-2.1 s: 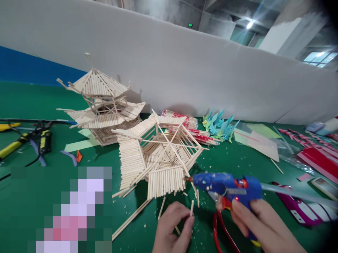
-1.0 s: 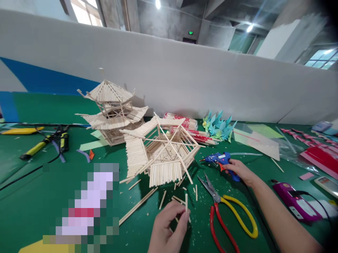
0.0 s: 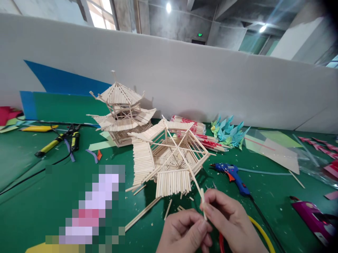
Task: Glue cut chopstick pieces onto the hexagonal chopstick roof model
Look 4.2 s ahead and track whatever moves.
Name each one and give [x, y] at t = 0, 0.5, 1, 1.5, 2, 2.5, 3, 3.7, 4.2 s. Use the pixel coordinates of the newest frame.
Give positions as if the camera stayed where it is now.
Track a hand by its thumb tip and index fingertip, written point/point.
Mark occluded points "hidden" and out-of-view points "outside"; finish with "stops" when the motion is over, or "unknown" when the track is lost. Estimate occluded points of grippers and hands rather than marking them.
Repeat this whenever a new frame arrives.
short cut chopstick piece: [203, 202] [190, 184] stops
left hand: [206, 221]/[209, 234] [191, 196]/[191, 198] [187, 192]/[189, 195] [186, 191]/[188, 198] [185, 192]/[189, 197] [185, 191]/[194, 202] [189, 191]/[193, 201] [190, 187]/[192, 198] [190, 189]/[192, 198]
right hand: [204, 203]/[206, 214] [197, 184]/[198, 185] [193, 185]/[195, 187] [193, 183]/[195, 186] [190, 185]/[195, 187] [191, 186]/[198, 185] [197, 192]/[203, 183] [194, 189]/[199, 187] [194, 189]/[199, 188]

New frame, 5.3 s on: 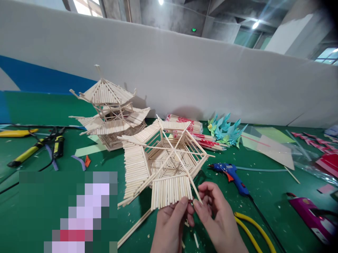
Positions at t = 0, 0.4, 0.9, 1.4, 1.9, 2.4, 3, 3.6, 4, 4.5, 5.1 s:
short cut chopstick piece: hidden hidden hidden [184, 220] [184, 220] [184, 220] [184, 220] [184, 220] [223, 231] [206, 226] [195, 203]
left hand: [188, 198]/[193, 212] [191, 200]/[193, 214] [191, 198]/[194, 213] [180, 240]/[186, 242] outside [168, 224]/[167, 224] [165, 223]/[166, 229] [168, 229]/[167, 235] [204, 251]/outside [215, 245]/outside [198, 214]/[199, 222]
right hand: [196, 198]/[199, 191] [193, 198]/[196, 191] [193, 198]/[195, 190] [225, 222]/[221, 218] [213, 230]/[212, 222] [196, 225]/[189, 217] [194, 215]/[188, 211] [192, 228]/[185, 228] [223, 221]/[222, 230] [212, 222]/[209, 224] [201, 222]/[195, 196]

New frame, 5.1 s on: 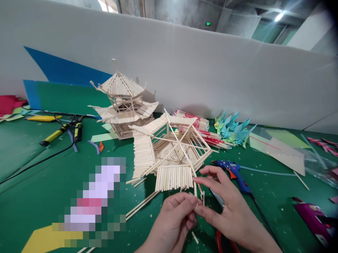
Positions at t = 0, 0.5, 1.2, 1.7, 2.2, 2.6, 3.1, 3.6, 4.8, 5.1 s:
short cut chopstick piece: [195, 190] [195, 186] [195, 182] [194, 181] [194, 182] [194, 182] [195, 182] [189, 216] [180, 229] [180, 229]
long wooden chopstick: [130, 212] [130, 212] [130, 212] [130, 212] [130, 212] [130, 212] [130, 212] [130, 212] [99, 234] [96, 246]
left hand: [197, 198]/[198, 205] [194, 194]/[199, 203] [197, 187]/[195, 201] [195, 186]/[195, 204] [195, 189]/[196, 203] [195, 188]/[196, 205] [195, 188]/[198, 200] [185, 223]/[185, 232] [145, 199]/[143, 206] [144, 199]/[143, 204]
right hand: [199, 206]/[195, 183] [201, 198]/[199, 172] [199, 195]/[196, 177] [199, 194]/[196, 182] [200, 195]/[198, 182] [199, 194]/[198, 181] [201, 197]/[199, 180] [233, 203]/[229, 194] [197, 204]/[192, 197] [199, 199]/[195, 195]

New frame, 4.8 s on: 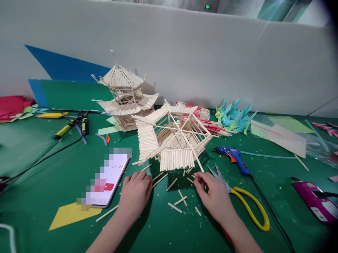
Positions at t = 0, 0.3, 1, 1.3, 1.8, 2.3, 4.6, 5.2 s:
long wooden chopstick: [113, 209] [112, 218] [198, 207] [196, 206] [181, 193] [189, 196] [201, 183] [198, 183]
left hand: [151, 180]/[150, 186] [150, 180]/[150, 185] [194, 209]/[192, 217] [193, 205]/[193, 217] [181, 195]/[180, 208] [187, 201]/[186, 213] [193, 165]/[198, 174] [196, 166]/[202, 171]
right hand: [198, 182]/[194, 177] [199, 179]/[196, 176] [198, 198]/[194, 201] [198, 191]/[195, 202] [195, 185]/[187, 186] [235, 192]/[232, 191] unknown

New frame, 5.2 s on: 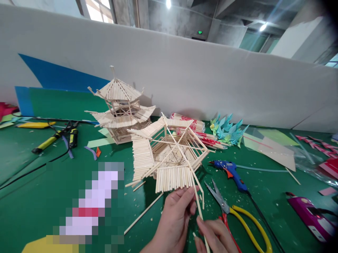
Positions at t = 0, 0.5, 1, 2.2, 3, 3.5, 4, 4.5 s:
long wooden chopstick: [200, 212] [199, 216] [197, 213] [198, 217] [198, 215] [199, 216] [198, 215] [202, 233]
left hand: [195, 187]/[202, 192] [196, 187]/[199, 197] [195, 185]/[197, 190] [195, 186]/[195, 197] [191, 184]/[198, 190] [197, 188]/[198, 194] [196, 187]/[198, 191] [197, 208]/[201, 212]

